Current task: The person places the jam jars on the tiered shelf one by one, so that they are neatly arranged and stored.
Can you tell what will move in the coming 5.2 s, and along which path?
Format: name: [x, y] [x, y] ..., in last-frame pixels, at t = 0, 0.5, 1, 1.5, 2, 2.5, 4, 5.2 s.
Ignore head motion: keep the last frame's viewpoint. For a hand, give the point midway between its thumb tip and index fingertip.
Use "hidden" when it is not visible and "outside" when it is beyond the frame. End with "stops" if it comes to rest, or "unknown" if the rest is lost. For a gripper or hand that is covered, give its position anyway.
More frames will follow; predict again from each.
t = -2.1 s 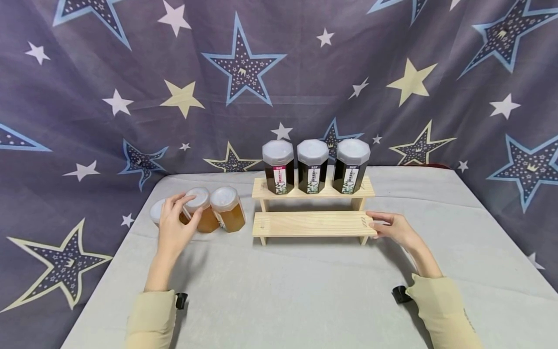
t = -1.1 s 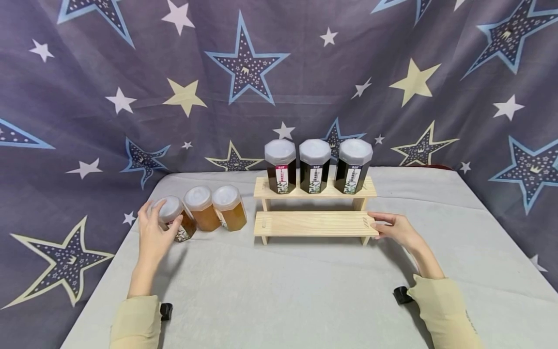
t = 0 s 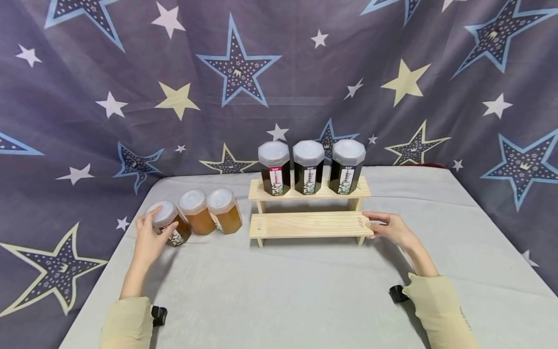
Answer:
dark amber jam jar with white lid: [172, 224] [171, 224] [170, 224] [171, 227] [173, 233] [189, 233] [259, 213] [313, 207]
left hand: [165, 215] [164, 214] [163, 215] [164, 217] [167, 220] [183, 221] [256, 203] [313, 197]

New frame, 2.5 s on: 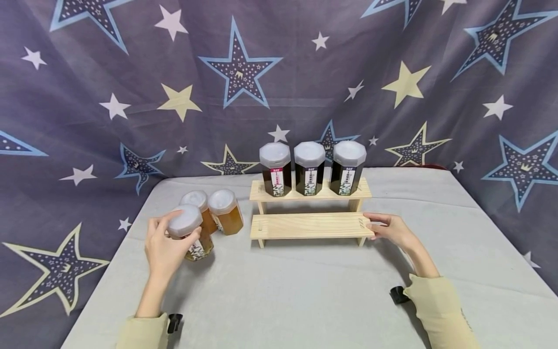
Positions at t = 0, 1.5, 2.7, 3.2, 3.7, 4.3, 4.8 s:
dark amber jam jar with white lid: [191, 233] [261, 213] [314, 208] [333, 208] [347, 209] stops
left hand: [185, 221] [257, 203] [314, 197] [332, 197] [346, 199] stops

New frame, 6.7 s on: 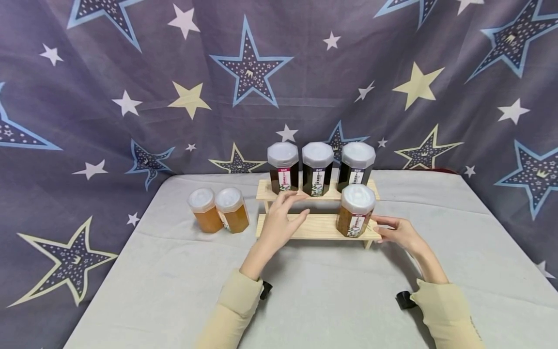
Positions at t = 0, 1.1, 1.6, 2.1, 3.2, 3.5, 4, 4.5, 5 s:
left hand: [301, 204] [217, 190] [204, 194] [201, 196] [202, 199] [203, 200] [202, 201] [197, 202] [196, 201]

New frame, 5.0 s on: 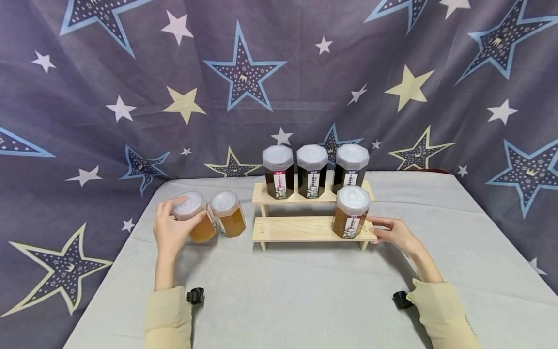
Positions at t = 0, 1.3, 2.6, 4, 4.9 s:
orange jam jar with white lid: [194, 218] [213, 216] [265, 213] [305, 213] [312, 213]
left hand: [191, 205] [210, 203] [263, 202] [305, 203] [312, 202]

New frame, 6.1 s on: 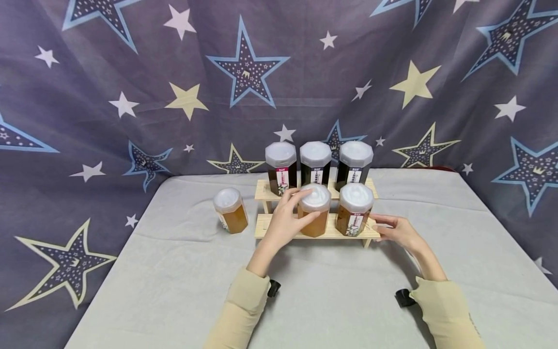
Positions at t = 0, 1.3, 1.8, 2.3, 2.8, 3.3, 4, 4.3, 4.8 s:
left hand: [309, 201] [268, 198] [240, 195] [229, 196] [226, 196] [228, 197] [227, 198] [226, 196] [227, 192]

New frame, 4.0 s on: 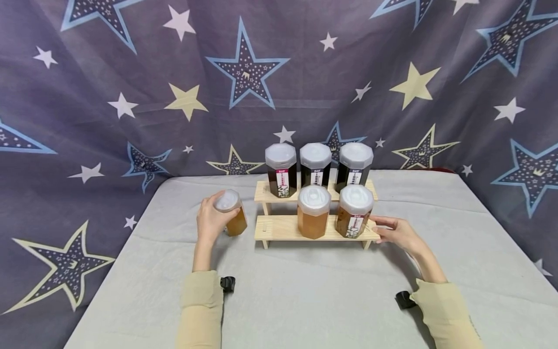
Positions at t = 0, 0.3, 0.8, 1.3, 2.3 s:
golden yellow jam jar with white lid: [231, 212] [230, 211] [232, 208] [241, 206] [275, 210]
left hand: [226, 200] [225, 197] [227, 193] [238, 194] [273, 202]

